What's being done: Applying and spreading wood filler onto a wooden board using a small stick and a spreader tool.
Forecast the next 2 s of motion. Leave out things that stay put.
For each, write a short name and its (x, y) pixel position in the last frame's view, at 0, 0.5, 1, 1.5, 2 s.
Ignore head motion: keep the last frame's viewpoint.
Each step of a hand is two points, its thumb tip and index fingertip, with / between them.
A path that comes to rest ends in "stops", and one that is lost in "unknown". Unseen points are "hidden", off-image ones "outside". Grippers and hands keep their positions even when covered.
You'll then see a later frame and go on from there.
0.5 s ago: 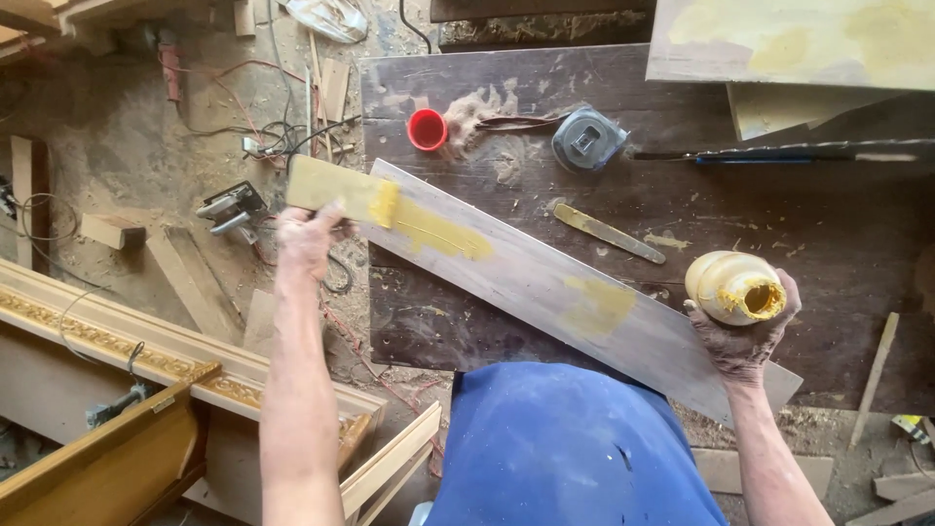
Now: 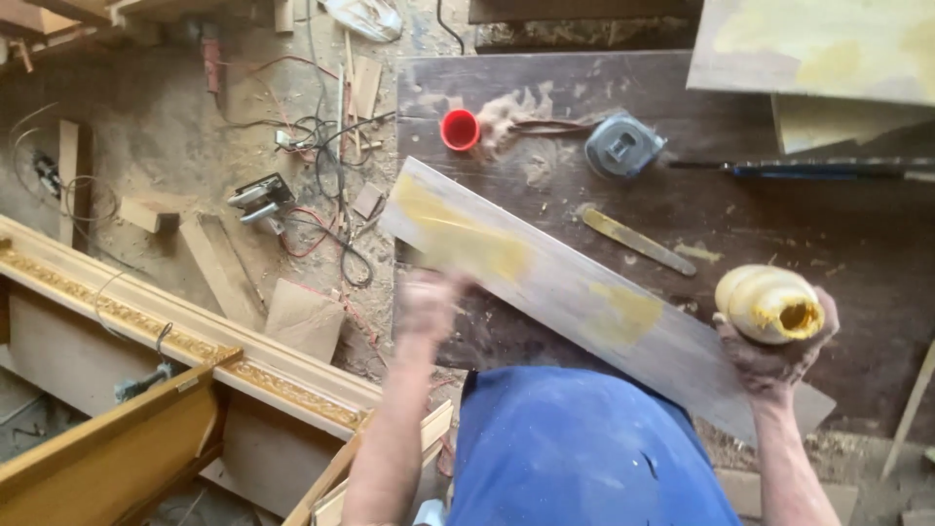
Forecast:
pale yellow flat spreader: (446, 251) (408, 255) (406, 247) (444, 278) (452, 269)
left hand: (468, 278)/(469, 264) (405, 268)/(393, 255) (398, 269)/(400, 264) (444, 293)/(436, 285) (447, 287)/(438, 258)

